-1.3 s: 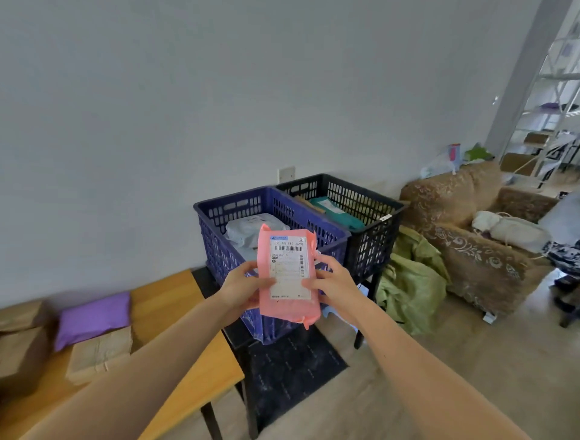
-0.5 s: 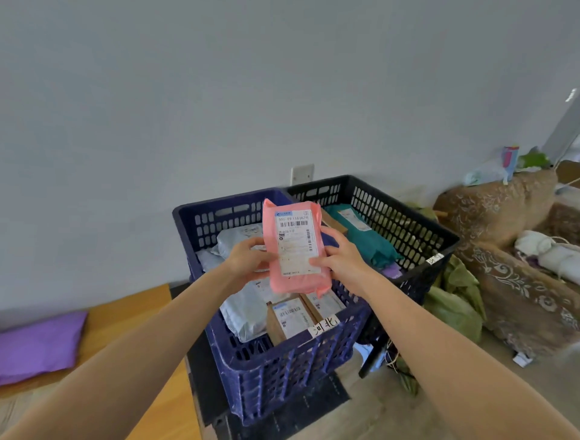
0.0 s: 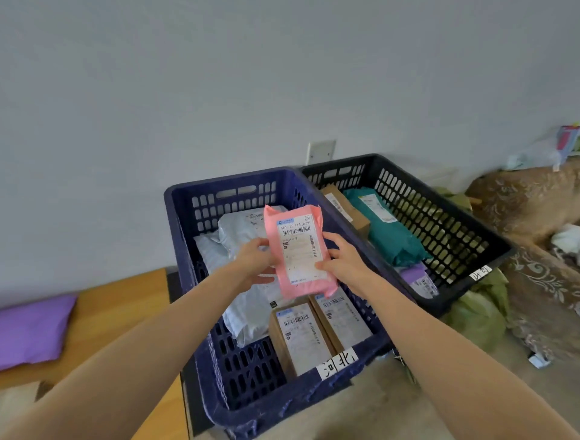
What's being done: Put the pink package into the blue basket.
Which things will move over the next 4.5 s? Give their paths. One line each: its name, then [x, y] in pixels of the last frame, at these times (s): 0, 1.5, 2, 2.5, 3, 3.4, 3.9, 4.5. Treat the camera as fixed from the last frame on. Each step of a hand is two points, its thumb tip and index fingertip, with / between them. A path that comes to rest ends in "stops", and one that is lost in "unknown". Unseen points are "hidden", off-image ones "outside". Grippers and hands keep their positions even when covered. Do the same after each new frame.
pink package: [299, 250] [288, 253] [279, 266] [282, 282] [288, 285] [287, 287] [290, 284] [284, 288]
left hand: [280, 262]/[275, 243] [291, 263]/[279, 261] [269, 257]/[260, 250] [260, 287]/[258, 283] [265, 286]/[260, 281] [271, 289]/[265, 267] [269, 282]/[259, 263] [133, 265]/[132, 241]
right hand: [317, 268]/[319, 236] [292, 278]/[302, 237] [297, 287]/[284, 240] [308, 288]/[299, 258] [312, 285]/[299, 267] [308, 286]/[293, 267] [299, 274]/[284, 250] [180, 253]/[184, 223]

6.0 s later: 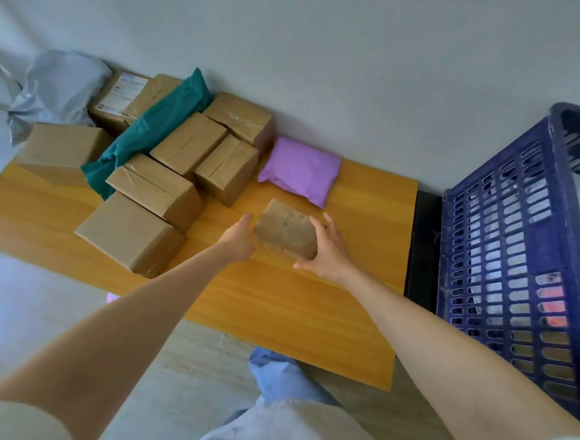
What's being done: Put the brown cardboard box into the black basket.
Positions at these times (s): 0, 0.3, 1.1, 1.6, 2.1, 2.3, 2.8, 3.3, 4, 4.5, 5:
small brown cardboard box: [286, 230] [285, 228] [287, 153] [254, 112] [227, 96] [216, 97] [190, 148] [183, 177] [207, 104] [234, 114] [402, 236]
left hand: [250, 245]/[248, 211] [261, 241]/[256, 224] [274, 159]/[274, 153] [235, 108]/[248, 114] [203, 112]/[216, 114] [193, 119]/[198, 107] [178, 128]/[188, 60] [165, 173]/[200, 138] [180, 97]/[181, 77] [206, 110]/[208, 94] [352, 242]/[363, 195]
right hand: [293, 265]/[312, 216] [295, 259]/[304, 212] [285, 170]/[305, 163] [249, 126]/[275, 130] [239, 114]/[262, 104] [234, 113]/[248, 92] [179, 154]/[219, 114] [179, 193]/[210, 131] [201, 150]/[249, 119] [228, 162]/[269, 137] [388, 293]/[443, 276]

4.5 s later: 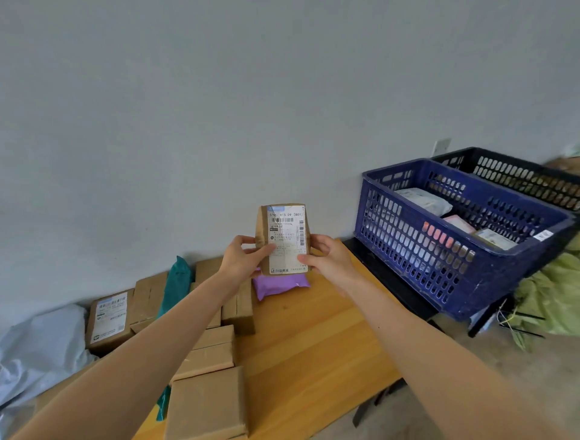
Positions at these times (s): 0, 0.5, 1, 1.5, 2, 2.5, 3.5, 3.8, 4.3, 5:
small brown cardboard box: [284, 239] [398, 232] [579, 234] outside outside outside [543, 202] [529, 206] [515, 212] [513, 213]
left hand: [274, 243]/[258, 241] [381, 243]/[364, 230] [540, 243]/[507, 227] outside outside outside/[575, 169] [530, 209]/[508, 194] [525, 214]/[505, 206] [516, 221]/[500, 216] [514, 221]/[493, 212]
right hand: [299, 259]/[305, 238] [406, 253]/[412, 233] [572, 253]/outside outside outside outside [540, 207]/[533, 205] [529, 210]/[519, 211] [514, 217]/[509, 216] [522, 222]/[492, 206]

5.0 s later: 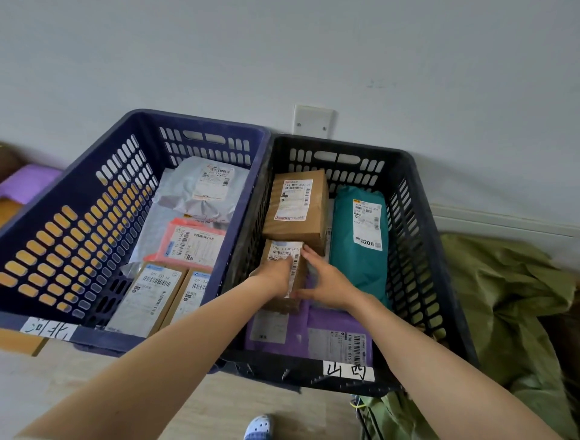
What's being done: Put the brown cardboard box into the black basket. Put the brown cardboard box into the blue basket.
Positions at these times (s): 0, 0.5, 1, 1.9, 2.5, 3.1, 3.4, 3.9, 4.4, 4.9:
left hand: [287, 287]/[290, 256] [288, 284]/[289, 260] [288, 270]/[293, 244] [167, 230]/[161, 208] outside outside outside outside outside outside
right hand: [290, 296]/[301, 247] [291, 294]/[296, 247] [304, 279]/[313, 240] [190, 231]/[202, 204] outside outside outside outside outside outside

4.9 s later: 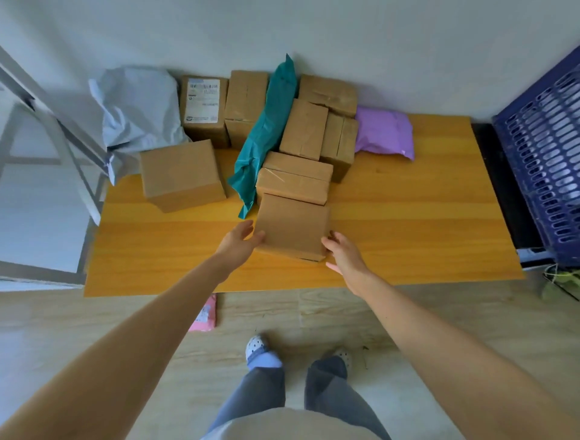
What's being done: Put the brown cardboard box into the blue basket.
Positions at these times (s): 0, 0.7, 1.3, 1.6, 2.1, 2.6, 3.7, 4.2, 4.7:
larger brown cardboard box: [292, 228] [298, 230] [343, 192] [376, 152] [405, 111] [393, 103] [402, 72] [421, 59] [413, 69]
left hand: [263, 228]/[252, 218] [263, 227]/[264, 225] [303, 175]/[303, 179] [328, 114]/[318, 120] [354, 51]/[355, 82] [350, 30]/[361, 42] [367, 9]/outside outside/[416, 35] [396, 87]/[389, 20]
right hand: [323, 237]/[328, 231] [332, 241]/[333, 238] [408, 205]/[387, 201] [430, 178]/[428, 161] [431, 174]/[461, 126] [460, 115]/[443, 115] [452, 100]/[466, 79] [474, 76]/[452, 72] [433, 98]/[470, 44]

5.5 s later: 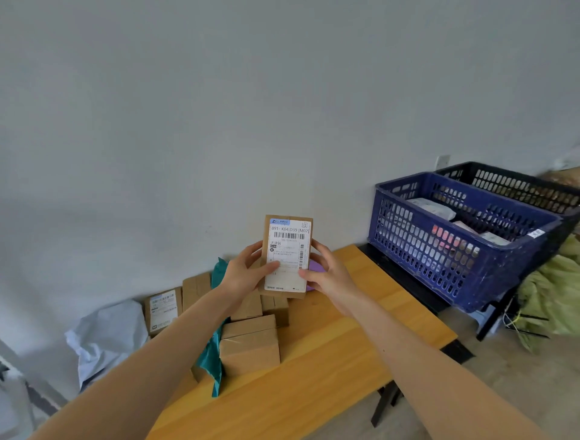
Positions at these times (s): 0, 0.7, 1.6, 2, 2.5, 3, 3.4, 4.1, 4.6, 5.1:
larger brown cardboard box: [287, 256] [422, 274] outside outside [574, 199] [509, 200] [481, 218] [474, 250] [473, 259] [467, 258]
left hand: [277, 261]/[266, 239] [415, 278]/[400, 253] outside outside [573, 202]/[552, 189] [509, 200]/[491, 188] [485, 220]/[464, 201] [469, 245]/[445, 228] [462, 249]/[460, 240] [469, 251]/[482, 258]
right hand: [298, 272]/[307, 239] [431, 294]/[442, 259] outside outside outside [521, 205]/[509, 185] [494, 224]/[471, 202] [471, 235]/[461, 233] [462, 240]/[454, 243] [452, 241]/[445, 245]

